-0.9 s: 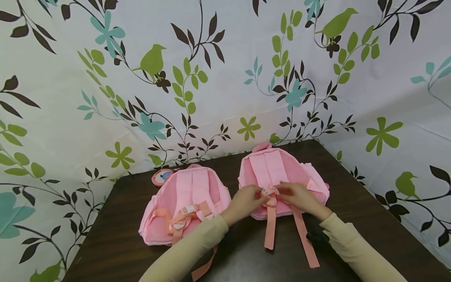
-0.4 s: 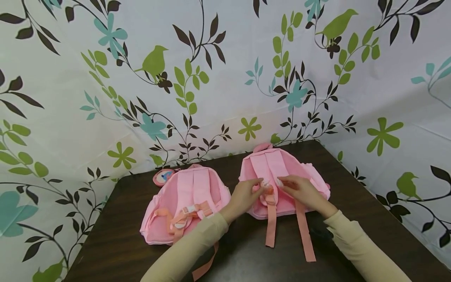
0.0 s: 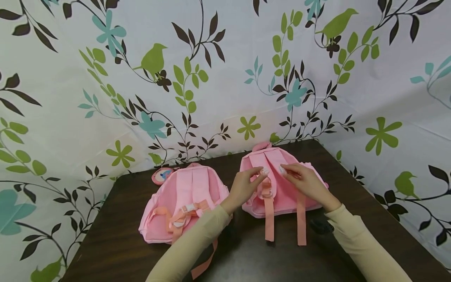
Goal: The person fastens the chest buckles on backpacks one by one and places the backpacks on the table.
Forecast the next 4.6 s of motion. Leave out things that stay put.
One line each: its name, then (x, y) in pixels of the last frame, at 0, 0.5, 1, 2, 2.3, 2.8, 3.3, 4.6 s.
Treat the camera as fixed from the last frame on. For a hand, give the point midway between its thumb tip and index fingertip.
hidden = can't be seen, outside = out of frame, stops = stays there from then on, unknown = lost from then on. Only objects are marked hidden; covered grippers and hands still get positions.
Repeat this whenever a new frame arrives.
left hand: (266, 174) (273, 172) (275, 175) (275, 179) (275, 178) (276, 177) (277, 176) (273, 184)
right hand: (282, 173) (281, 172) (281, 174) (280, 177) (280, 177) (280, 177) (281, 176) (278, 183)

